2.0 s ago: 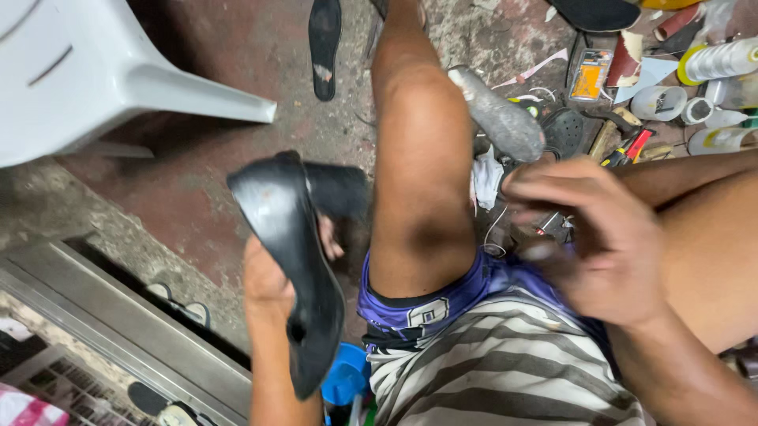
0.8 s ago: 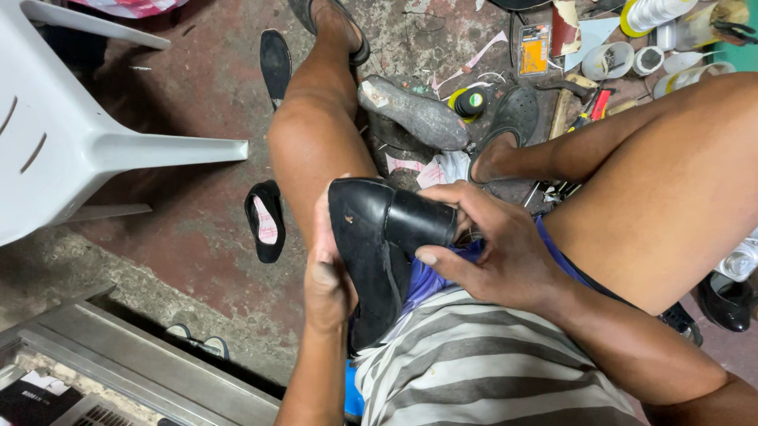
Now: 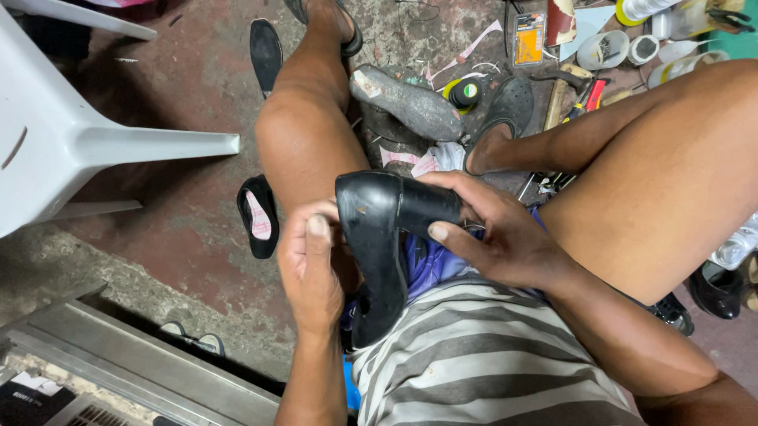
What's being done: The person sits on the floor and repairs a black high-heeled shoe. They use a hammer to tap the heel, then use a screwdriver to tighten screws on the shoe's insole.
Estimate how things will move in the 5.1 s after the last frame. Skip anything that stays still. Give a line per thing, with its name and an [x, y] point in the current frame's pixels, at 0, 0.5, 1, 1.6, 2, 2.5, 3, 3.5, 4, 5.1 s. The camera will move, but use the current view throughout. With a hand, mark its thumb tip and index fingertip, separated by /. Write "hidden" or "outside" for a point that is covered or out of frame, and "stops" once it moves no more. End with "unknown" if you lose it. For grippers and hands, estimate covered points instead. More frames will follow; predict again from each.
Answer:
black high-heeled shoe with plain white insole: [379, 246] [389, 272] [420, 281] [398, 275] [395, 262] [424, 280] [416, 279] [416, 281] [418, 282] [428, 179]
left hand: [330, 219]/[347, 208] [401, 229]/[389, 209] [408, 232]/[392, 208] [402, 200]/[401, 176] [391, 200]/[394, 187] [441, 196]/[440, 169] [440, 191]/[433, 170] [459, 211]/[440, 180] [457, 210]/[444, 187] [447, 111]/[456, 103]
right hand: [436, 232]/[422, 184] [442, 214]/[412, 181] [458, 196]/[434, 175] [434, 193]/[403, 179] [431, 201]/[412, 175] [467, 168]/[432, 173] [464, 178]/[433, 183] [458, 178]/[425, 184] [457, 186]/[431, 189] [674, 189]/[680, 182]

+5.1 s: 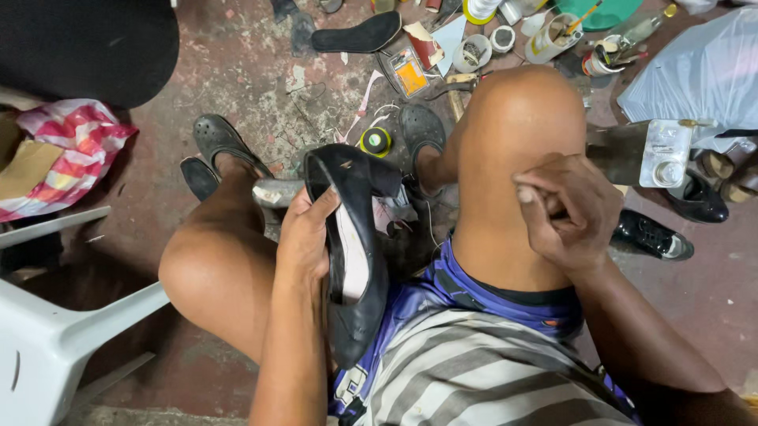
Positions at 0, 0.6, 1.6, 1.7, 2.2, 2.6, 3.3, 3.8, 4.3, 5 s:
black high-heeled shoe with plain white insole: [353, 246] [334, 225] [365, 200] [367, 193] [332, 206] [364, 199] [400, 252] [438, 258] [216, 399] [320, 323]
clear plastic packet with orange card: [406, 71] [406, 71] [406, 71] [406, 71] [444, 68] [446, 67] [544, 202] [564, 207] [425, 204] [427, 190]
left hand: [342, 190]/[348, 178] [318, 189]/[318, 177] [343, 170]/[327, 154] [347, 162]/[332, 147] [320, 186]/[322, 178] [338, 167]/[337, 156] [387, 200]/[393, 176] [402, 223]/[398, 193] [185, 394]/[170, 377] [275, 318]/[256, 325]
right hand: [525, 184]/[524, 178] [473, 242]/[474, 228] [455, 84]/[460, 73] [440, 84]/[451, 62] [443, 78]/[467, 46] [438, 71]/[449, 63] [564, 197]/[509, 155] [578, 178]/[557, 173] [468, 187]/[443, 185] [469, 166]/[445, 163]

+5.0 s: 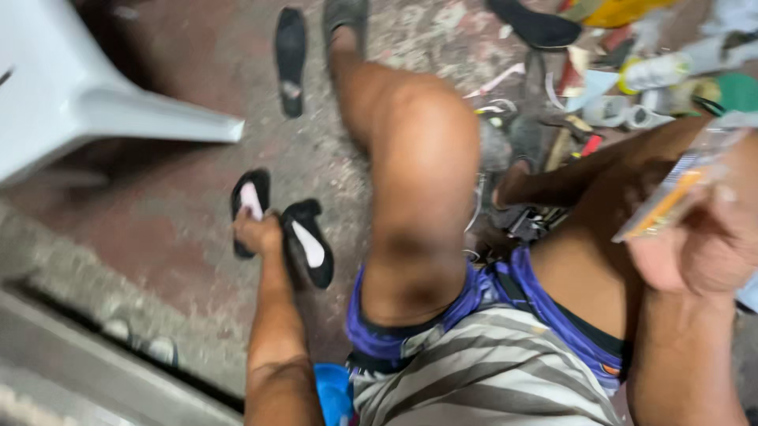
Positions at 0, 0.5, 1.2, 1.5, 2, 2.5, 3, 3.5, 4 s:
black high-heeled shoe with pink-printed insole: [249, 207] [255, 161] [735, 37] outside [737, 94] [738, 147] [691, 211] [724, 223] [668, 216]
clear plastic packet with orange card: [681, 183] [726, 213] hidden hidden hidden hidden [690, 255] hidden hidden
left hand: [269, 211]/[246, 206] [245, 164]/[237, 167] [584, 81]/[581, 47] [673, 163]/outside [604, 140]/[661, 70] [637, 134]/[609, 70] [710, 216]/[677, 184] [707, 229]/[694, 185] [692, 209]/[670, 179]
right hand: [719, 189]/[676, 172] [677, 191]/[673, 178] outside [726, 127]/[751, 74] [674, 129]/[676, 113] [718, 193]/outside [698, 239]/[708, 155] [696, 239]/[718, 180] [669, 212]/[673, 163]

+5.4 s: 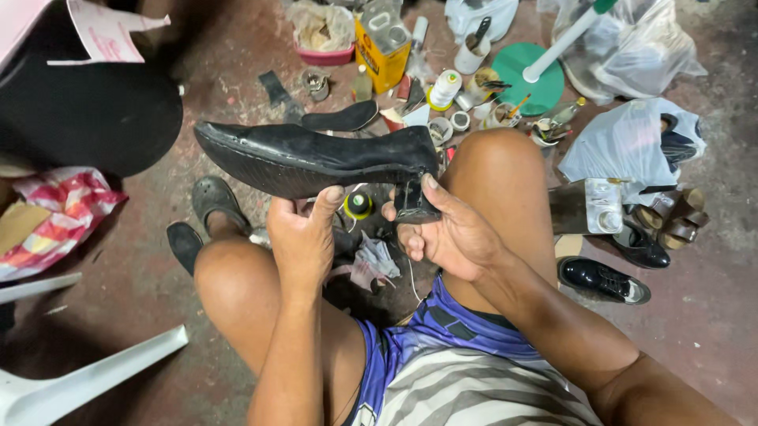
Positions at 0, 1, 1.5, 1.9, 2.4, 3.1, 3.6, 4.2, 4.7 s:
black high-heeled shoe with pink-printed insole: [320, 160] [281, 188] [298, 266] [446, 293] [427, 318] [375, 314] [438, 319] [434, 325] [427, 321]
left hand: [337, 186]/[321, 172] [315, 223]/[304, 198] [342, 258]/[323, 232] [411, 320]/[412, 323] [409, 284]/[413, 275] [380, 269]/[373, 265] [417, 271]/[423, 267] [412, 264]/[414, 260] [406, 259]/[405, 258]
right hand: [432, 176]/[394, 196] [423, 214]/[374, 237] [445, 228]/[395, 237] [447, 232]/[399, 248] [454, 212]/[405, 232] [419, 218]/[375, 216] [412, 212]/[381, 231] stops

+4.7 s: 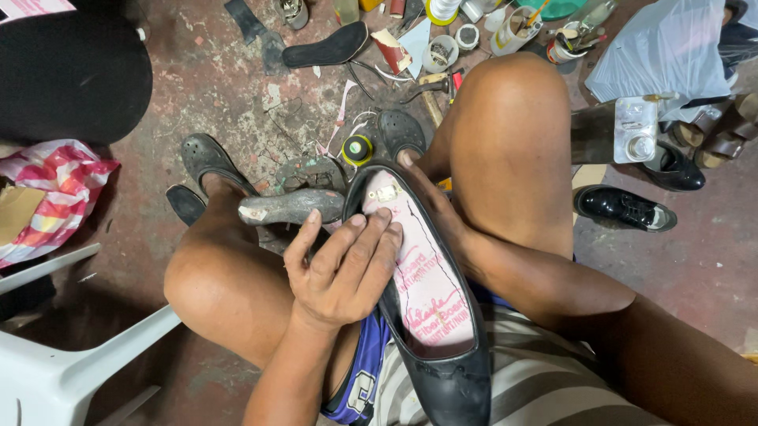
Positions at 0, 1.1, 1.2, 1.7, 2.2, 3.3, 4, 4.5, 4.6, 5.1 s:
black high-heeled shoe with pink-printed insole: [424, 290] [349, 306] [344, 307] [294, 306] [259, 237] [252, 219] [246, 201] [237, 206] [242, 220] [223, 243]
left hand: [393, 232]/[391, 232] [344, 238]/[337, 225] [342, 243]/[333, 233] [327, 243]/[301, 224] [310, 256]/[275, 167] [309, 229]/[283, 179] [307, 202]/[298, 190] [318, 212]/[303, 196] [319, 224]/[300, 197] [295, 258]/[272, 213]
right hand: [409, 163]/[376, 195] [393, 195]/[355, 201] [389, 197]/[353, 201] [374, 241]/[347, 222] [359, 240]/[343, 238] [362, 228]/[334, 228] [381, 182]/[341, 218] [386, 183]/[345, 221] [388, 186]/[344, 219] [377, 236]/[338, 255]

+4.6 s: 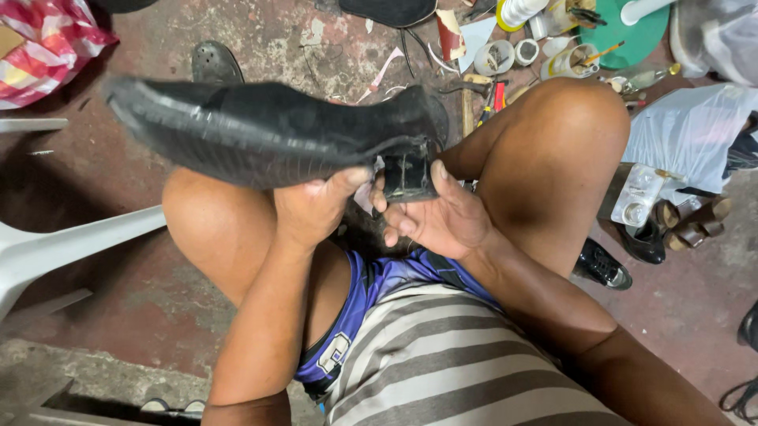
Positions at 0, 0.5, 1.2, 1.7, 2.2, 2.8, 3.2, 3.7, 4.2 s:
black high-heeled shoe with pink-printed insole: [284, 136] [257, 153] [288, 156] [294, 141] [289, 142] [265, 177] [262, 221] [267, 231] [270, 206]
left hand: [369, 169]/[352, 136] [333, 194]/[316, 141] [326, 193]/[335, 158] [331, 173]/[333, 123] [344, 176]/[333, 128] [352, 235]/[342, 136] [367, 247]/[352, 155] [346, 202]/[362, 178] [354, 220]/[356, 161]
right hand: [443, 159]/[382, 176] [424, 202]/[365, 209] [389, 226]/[379, 188] [387, 220]/[373, 181] [382, 219]/[368, 180] [368, 236]/[363, 189] [383, 222]/[379, 167] [396, 191]/[380, 156] [384, 207]/[389, 155]

